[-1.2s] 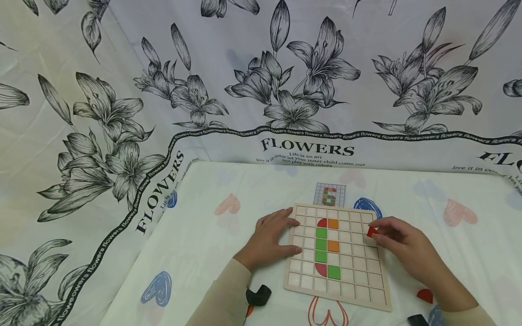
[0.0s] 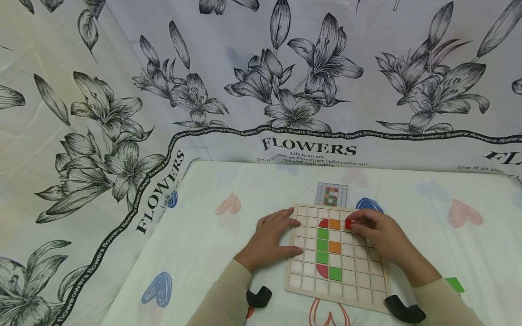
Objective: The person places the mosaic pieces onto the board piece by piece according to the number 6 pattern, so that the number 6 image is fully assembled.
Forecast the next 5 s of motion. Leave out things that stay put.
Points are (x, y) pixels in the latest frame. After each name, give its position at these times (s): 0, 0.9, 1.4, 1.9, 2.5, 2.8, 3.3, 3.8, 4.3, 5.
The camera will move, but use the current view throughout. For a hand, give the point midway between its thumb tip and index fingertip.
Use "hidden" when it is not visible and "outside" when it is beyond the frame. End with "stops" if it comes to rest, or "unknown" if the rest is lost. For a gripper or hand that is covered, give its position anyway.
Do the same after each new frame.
right hand: (345, 224) (341, 223) (340, 220) (342, 213) (354, 213) (364, 217) (387, 228) (407, 239) (417, 253) (421, 289)

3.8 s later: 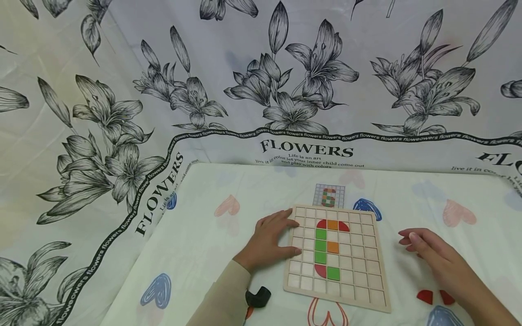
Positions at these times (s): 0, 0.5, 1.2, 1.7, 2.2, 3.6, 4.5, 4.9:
red quarter-circle mosaic piece: (425, 296) (425, 296) (425, 296) (421, 282) (422, 278) (419, 261) (378, 249) (365, 242)
right hand: (403, 238) (413, 251) (417, 287) (421, 285) (420, 280) (414, 264) (373, 250) (362, 243)

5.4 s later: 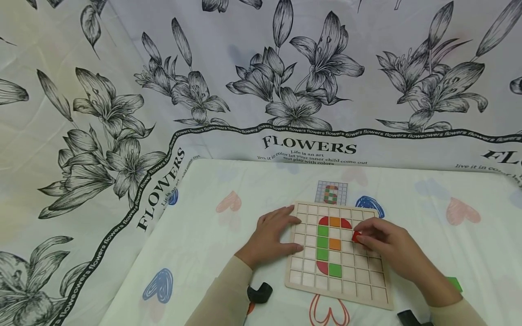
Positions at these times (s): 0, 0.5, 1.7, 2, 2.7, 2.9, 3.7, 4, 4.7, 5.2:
red quarter-circle mosaic piece: (356, 236) (348, 241) (346, 245) stops
right hand: (352, 236) (343, 241) (342, 242) (342, 239) (354, 224) (358, 224) (398, 235) (413, 238) (437, 249) (437, 263)

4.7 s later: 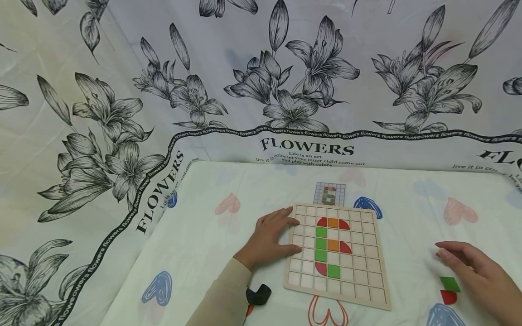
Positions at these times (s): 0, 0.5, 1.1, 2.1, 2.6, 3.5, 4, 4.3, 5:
green square mosaic piece: (449, 283) (449, 283) (452, 284) (462, 291) (450, 276) (446, 269) (436, 266) (424, 262) (392, 250)
right hand: (435, 249) (435, 264) (442, 279) (450, 275) (445, 271) (436, 271) (424, 268) (413, 266) (381, 255)

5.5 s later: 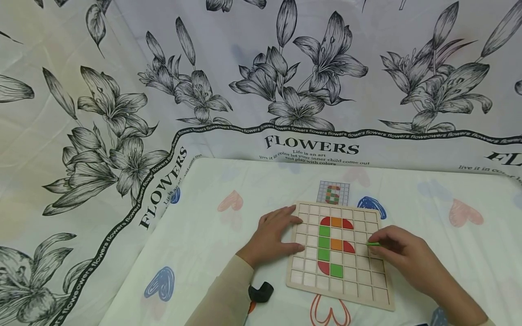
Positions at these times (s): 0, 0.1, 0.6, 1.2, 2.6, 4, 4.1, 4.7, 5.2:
green square mosaic piece: (374, 244) (370, 244) (355, 252) (350, 259) stops
right hand: (366, 247) (363, 247) (353, 252) (349, 259) (347, 250) (367, 244) (370, 245) (395, 253) (425, 260)

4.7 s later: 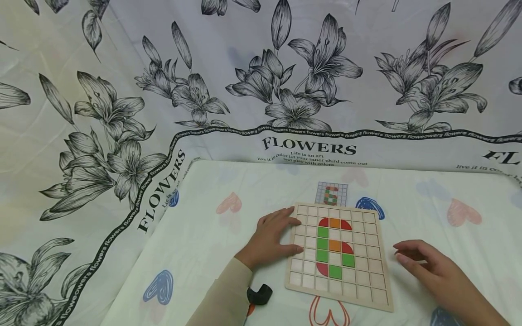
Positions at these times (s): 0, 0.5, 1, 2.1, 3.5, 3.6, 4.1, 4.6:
red quarter-circle mosaic piece: (452, 300) (452, 300) (452, 300) (453, 298) (443, 281) (440, 282) stops
right hand: (393, 253) (423, 259) (435, 267) (444, 297) (440, 279) (436, 277) (433, 278) (424, 277)

